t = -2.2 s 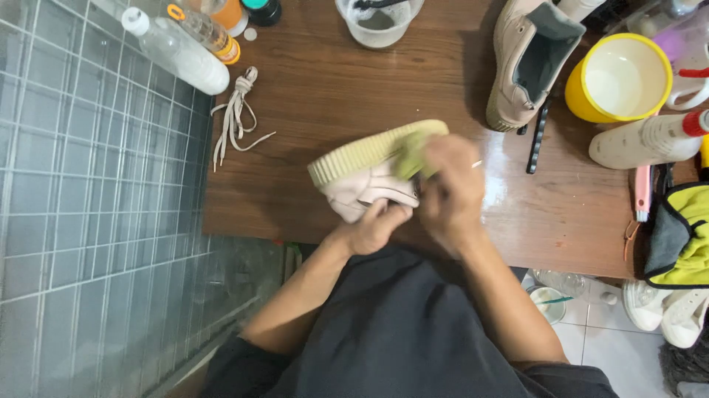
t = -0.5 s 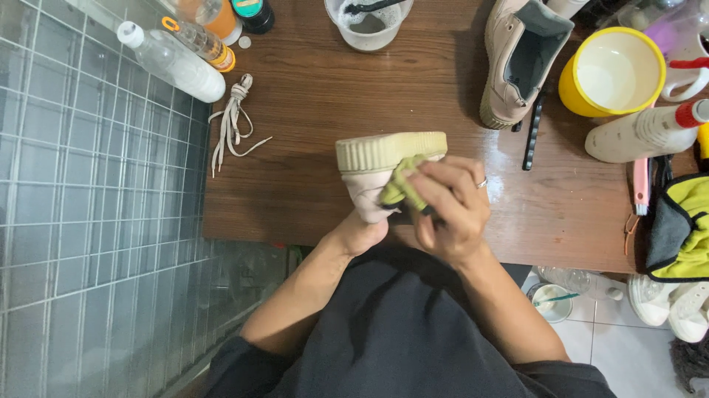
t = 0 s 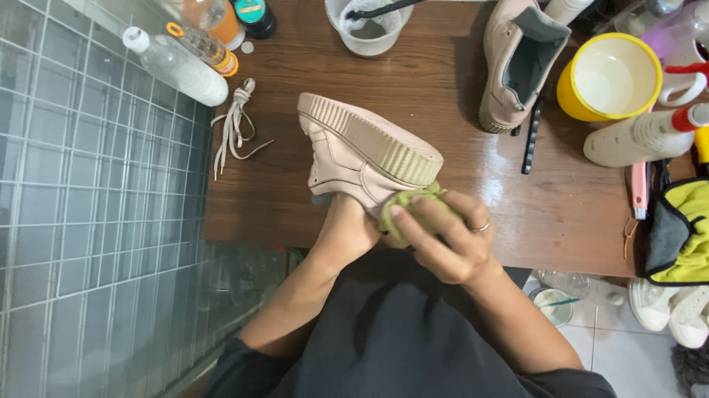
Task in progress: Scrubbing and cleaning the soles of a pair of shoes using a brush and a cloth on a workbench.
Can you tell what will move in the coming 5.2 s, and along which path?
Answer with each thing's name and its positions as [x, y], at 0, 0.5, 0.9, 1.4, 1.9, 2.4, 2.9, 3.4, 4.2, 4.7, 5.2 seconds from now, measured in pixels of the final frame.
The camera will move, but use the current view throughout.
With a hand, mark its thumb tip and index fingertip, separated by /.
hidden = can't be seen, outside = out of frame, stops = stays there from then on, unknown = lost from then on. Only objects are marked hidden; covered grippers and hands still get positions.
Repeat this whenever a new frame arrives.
pink sneaker: [363, 153] [361, 142] [392, 157] [357, 138] [338, 141] [346, 128] [347, 145] [343, 143] [375, 154] [386, 162] [329, 146]
small green and gray cloth: [408, 210] [394, 210] [391, 173] [449, 141] [442, 144] [442, 146] [456, 147] [440, 164] [460, 160] stops
left hand: [342, 187]/[360, 192] [342, 189]/[354, 193] [358, 178]/[368, 185] [348, 166]/[350, 174] [337, 169]/[336, 180] [375, 178]/[380, 154] [471, 276]/[494, 254] [359, 198]/[351, 205] [348, 153]/[358, 125] [360, 163]/[368, 134] [311, 162]/[303, 120]
right hand: [414, 250]/[393, 217] [402, 216]/[389, 198] [397, 159]/[387, 149] [475, 115]/[469, 107] [485, 126]/[461, 125] [487, 139]/[464, 124] [509, 139]/[468, 135] [446, 154]/[446, 136] [381, 176]/[406, 113] [416, 155]/[410, 114] [429, 172]/[426, 157]

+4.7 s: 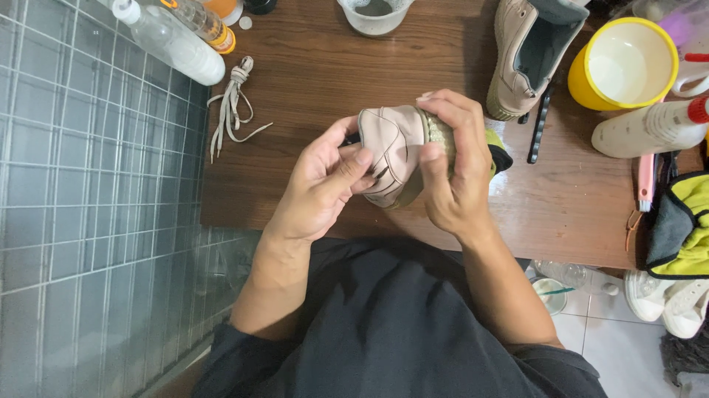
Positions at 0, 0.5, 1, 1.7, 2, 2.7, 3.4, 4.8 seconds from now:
pink sneaker: [399, 153] [337, 134] [285, 118] [296, 123] [316, 129] [393, 133] [407, 162] [370, 186]
left hand: [368, 152]/[377, 122] [318, 151]/[309, 105] [261, 132]/[242, 96] [279, 142]/[262, 106] [299, 151]/[284, 111] [379, 149]/[374, 112] [368, 165]/[378, 120] [315, 154]/[336, 147]
right hand: [432, 146]/[424, 102] [438, 163]/[435, 147] [392, 220]/[391, 213] [439, 171]/[446, 168] [516, 150]/[517, 155] [545, 167]/[567, 152] [404, 214]/[441, 137] [398, 244]/[412, 162]

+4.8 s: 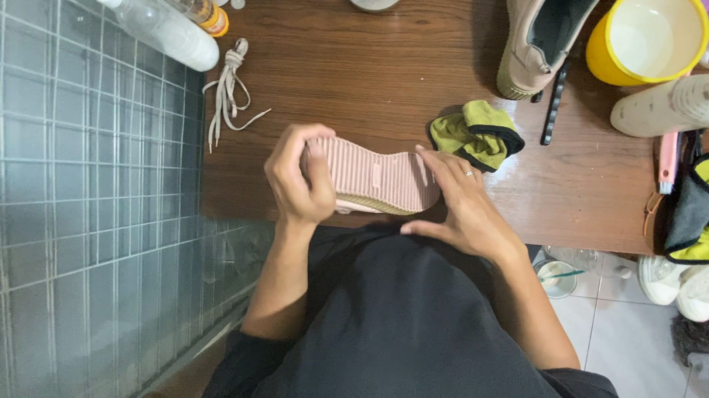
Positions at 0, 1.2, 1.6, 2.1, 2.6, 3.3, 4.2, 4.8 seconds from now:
pink sneaker: [371, 177] [393, 185] [420, 164] [422, 145] [391, 130] [409, 138] [283, 98] [185, 93]
small green and gray cloth: [475, 135] [475, 135] [475, 135] [475, 135] [475, 135] [475, 135] [462, 136] [415, 74]
left hand: [312, 144]/[334, 136] [283, 142]/[321, 90] [309, 172]/[311, 88] [377, 167]/[335, 96] [325, 132]/[297, 96] [346, 164]/[303, 103] [267, 137]/[196, 114] [170, 171]/[150, 147]
right hand: [403, 235]/[417, 149] [484, 162]/[458, 218] [493, 180]/[450, 203] [469, 176]/[447, 204] [537, 169]/[413, 180] [515, 204]/[454, 168] [442, 167]/[469, 118] [430, 80]/[433, 42]

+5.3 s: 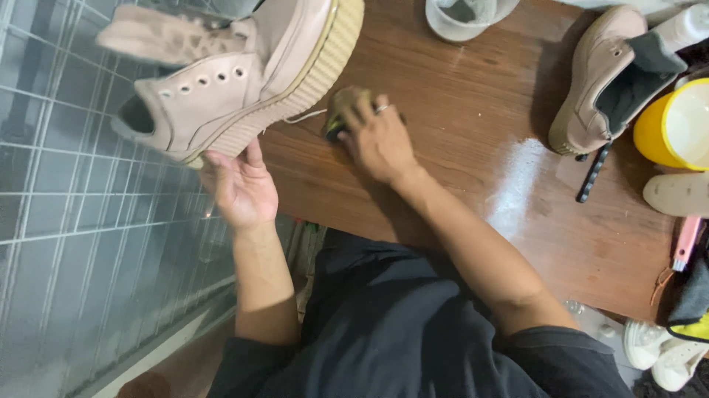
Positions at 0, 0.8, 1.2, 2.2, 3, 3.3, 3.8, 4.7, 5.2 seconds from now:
pink sneaker: [238, 80] [221, 84] [218, 86] [278, 91] [380, 109] [378, 111] [378, 112] [382, 108] [382, 108]
small green and gray cloth: [349, 111] [443, 101] [324, 107] [367, 194] [397, 212] [416, 222] [549, 222] [607, 250] [606, 231]
left hand: [209, 155]/[201, 135] [196, 157]/[182, 136] [193, 165]/[186, 137] [250, 160]/[209, 136] [374, 152]/[331, 127] [369, 154]/[329, 127] [370, 154]/[322, 128] [525, 171]/[528, 133] [613, 143]/[602, 127]
right hand: [340, 136]/[341, 108] [443, 113]/[441, 92] [310, 143]/[303, 120] [358, 211]/[353, 214] [406, 220]/[394, 219] [413, 242]/[408, 248] [565, 242]/[546, 241] [619, 279]/[597, 272] [619, 255]/[611, 231]

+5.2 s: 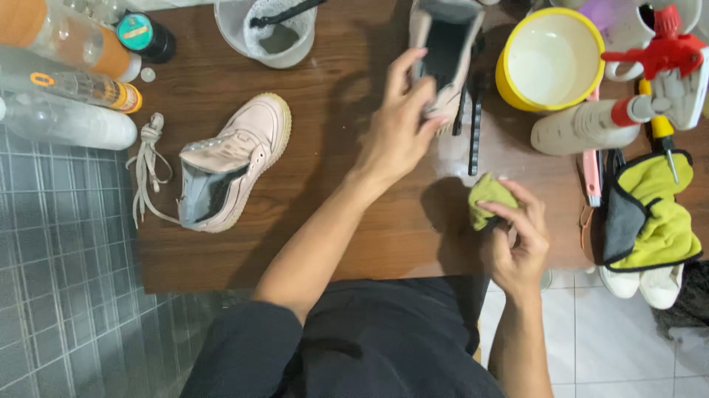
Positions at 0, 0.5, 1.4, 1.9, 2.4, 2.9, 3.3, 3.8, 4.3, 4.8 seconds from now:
pink sneaker: [443, 53] [257, 132] [309, 137] [354, 91] [354, 95] [353, 96] [356, 99] stops
small green and gray cloth: [491, 201] [467, 127] [432, 15] [428, 161] [459, 211] stops
pair of thin black brushes: [472, 122] [472, 122] [472, 122] [472, 122] [476, 91] [444, 99] [452, 113] [654, 197] [643, 149] [677, 171]
left hand: [449, 120]/[426, 112] [257, 270]/[211, 229] [309, 236]/[280, 240] [348, 168]/[330, 173] [352, 169]/[338, 164] [353, 171]/[339, 167] [359, 173]/[345, 166] [366, 176]/[348, 169] stops
right hand: [503, 226]/[484, 206] [330, 208]/[325, 198] [439, 15]/[444, 12] [434, 158]/[447, 151] [465, 130]/[502, 128] [461, 133]/[471, 107] [473, 139]/[475, 122] [621, 215]/[621, 204] [644, 160]/[670, 148] [550, 130]/[658, 116]

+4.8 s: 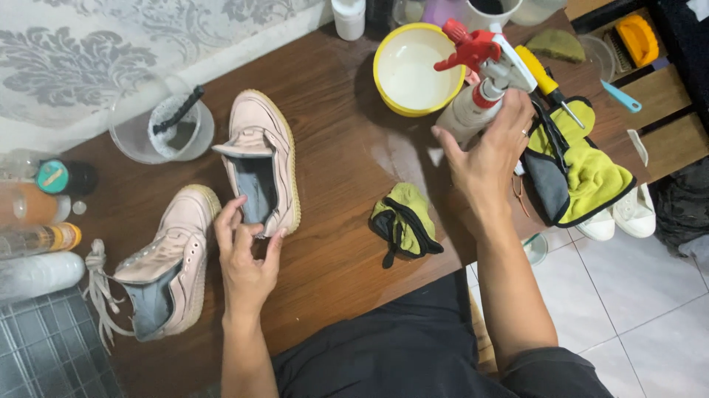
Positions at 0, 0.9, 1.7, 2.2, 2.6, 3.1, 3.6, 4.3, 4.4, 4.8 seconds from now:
small green and gray cloth: [404, 222] [398, 213] [310, 46] [333, 71] [360, 123] [421, 150] [482, 215] [388, 270] [414, 266] [428, 250]
white spray bottle with red trigger: [472, 111] [485, 94] stops
right hand: [435, 131]/[509, 90] [368, 262]/[374, 211] [294, 71]/[296, 37] [326, 105]/[319, 70] [344, 153]/[348, 138] [433, 175]/[409, 159] [502, 228]/[473, 217] [377, 299]/[380, 299] [400, 298]/[401, 299] [410, 284]/[412, 287]

